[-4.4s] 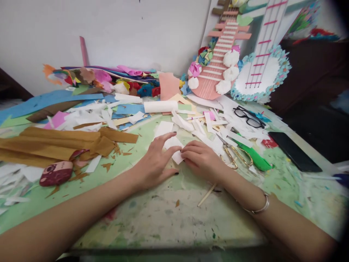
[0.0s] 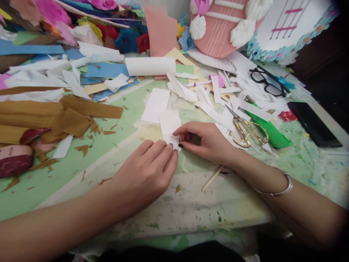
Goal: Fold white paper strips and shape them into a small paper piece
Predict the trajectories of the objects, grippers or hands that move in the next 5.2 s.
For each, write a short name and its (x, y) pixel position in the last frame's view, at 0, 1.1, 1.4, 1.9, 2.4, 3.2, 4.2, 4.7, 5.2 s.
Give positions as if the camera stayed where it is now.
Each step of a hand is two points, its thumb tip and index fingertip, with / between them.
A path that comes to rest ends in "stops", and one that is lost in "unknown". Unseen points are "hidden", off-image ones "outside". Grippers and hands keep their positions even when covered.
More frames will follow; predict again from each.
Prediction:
left hand: (171, 163)/(175, 154) (171, 166)/(172, 157) (172, 166)/(174, 156) (173, 167)/(178, 158) (173, 163)/(179, 157) (174, 166)/(180, 155) (165, 167)/(179, 154) (168, 168)/(181, 154) (181, 179)/(182, 153)
right hand: (184, 142)/(175, 138) (183, 142)/(175, 147) (183, 142)/(175, 147) (184, 142)/(176, 147) (183, 143)/(177, 137) (182, 142)/(177, 136) (187, 137)/(185, 130) (185, 137)/(184, 129) (185, 141)/(180, 127)

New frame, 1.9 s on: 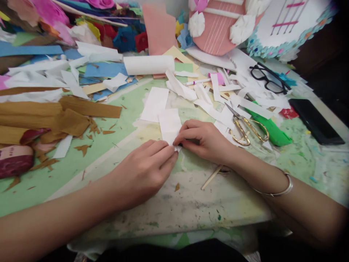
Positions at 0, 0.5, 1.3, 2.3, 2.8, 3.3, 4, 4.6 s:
white paper strip: (170, 127) (170, 127) (170, 127) (171, 127) (171, 127) (171, 128) (171, 130) (156, 114)
left hand: (172, 166)/(177, 156) (172, 162)/(178, 155) (173, 165)/(179, 154) (165, 166)/(178, 153) (167, 167)/(180, 153) (180, 177)/(181, 152) (184, 183)/(181, 153) (180, 169)/(169, 146)
right hand: (183, 141)/(175, 146) (182, 142)/(175, 136) (181, 141)/(176, 135) (186, 135)/(184, 129) (185, 136)/(183, 128) (184, 139)/(179, 126) (167, 117)/(164, 110) (171, 106)/(167, 98)

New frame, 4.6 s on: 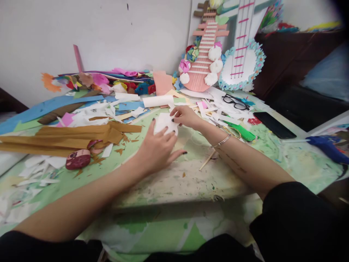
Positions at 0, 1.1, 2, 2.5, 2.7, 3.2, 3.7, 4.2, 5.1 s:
white paper strip: (166, 125) (172, 136) (175, 139) (175, 139) (174, 140) (175, 139) (176, 142) (173, 139) (172, 139)
left hand: (183, 151)/(176, 142) (168, 142)/(172, 140) (171, 146)/(176, 149) (171, 147)/(178, 151) (170, 146)/(177, 152) (172, 145)/(176, 147) (174, 145)/(174, 145) (171, 155)/(174, 154) (173, 157)/(177, 155)
right hand: (174, 122)/(171, 117) (184, 143)/(180, 144) (185, 143)/(179, 148) (185, 144)/(179, 151) (184, 144)/(179, 151) (184, 144)/(177, 146) (184, 145)/(174, 140) stops

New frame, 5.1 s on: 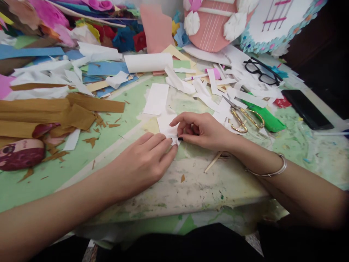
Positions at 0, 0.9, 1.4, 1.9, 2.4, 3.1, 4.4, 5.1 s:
right hand: (183, 137)/(173, 128) (182, 137)/(172, 129) (181, 136)/(172, 128) (181, 137)/(172, 130) (181, 136)/(175, 129) (180, 134)/(179, 129) (183, 136)/(174, 141) (183, 136)/(174, 143)

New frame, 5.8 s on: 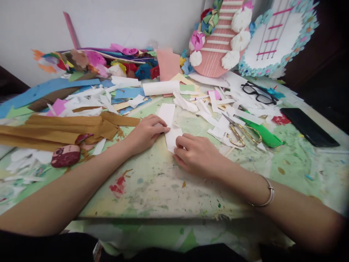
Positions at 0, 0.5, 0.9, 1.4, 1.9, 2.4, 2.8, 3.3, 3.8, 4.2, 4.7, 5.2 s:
white paper strip: (173, 138) (173, 137) (173, 138) (175, 134) (178, 134) (175, 130) (175, 128) (173, 137) stops
left hand: (164, 129)/(171, 132) (166, 130)/(170, 132) (166, 131)/(170, 133) (168, 135)/(172, 132) (164, 132)/(164, 134) (163, 131)/(165, 132) (161, 128)/(170, 124) (160, 137)/(164, 132) (161, 139)/(165, 142) (161, 140)/(165, 143) (160, 141)/(163, 144) (160, 141)/(161, 142)
right hand: (178, 152)/(182, 156) (176, 150)/(180, 156) (177, 150)/(180, 157) (186, 139)/(183, 142) (178, 148)/(175, 125) (190, 128)/(184, 131) (190, 123)/(182, 124) (191, 136)/(188, 133) (190, 140)/(186, 141) (190, 141)/(186, 142) (190, 142)/(187, 144) (190, 142)/(188, 144)

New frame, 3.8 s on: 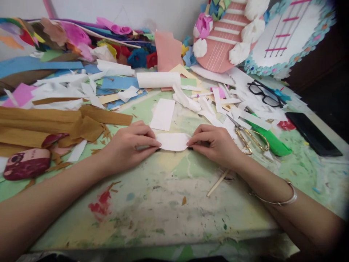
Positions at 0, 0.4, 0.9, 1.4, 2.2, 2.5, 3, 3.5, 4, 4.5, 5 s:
left hand: (158, 145)/(162, 148) (158, 146)/(162, 149) (156, 146)/(159, 149) (157, 146)/(157, 148) (156, 145)/(155, 148) (156, 145)/(154, 148) (157, 145)/(155, 148) (158, 143)/(161, 147) (159, 156)/(161, 154) (160, 160)/(172, 146) (157, 158)/(165, 147)
right hand: (191, 145)/(188, 147) (191, 147)/(187, 148) (192, 149)/(188, 151) (192, 148)/(190, 151) (190, 146)/(191, 148) (192, 148)/(191, 149) (191, 147)/(191, 148) (193, 146)/(186, 147) (190, 157)/(187, 159) (186, 160)/(177, 146) (190, 159)/(186, 156)

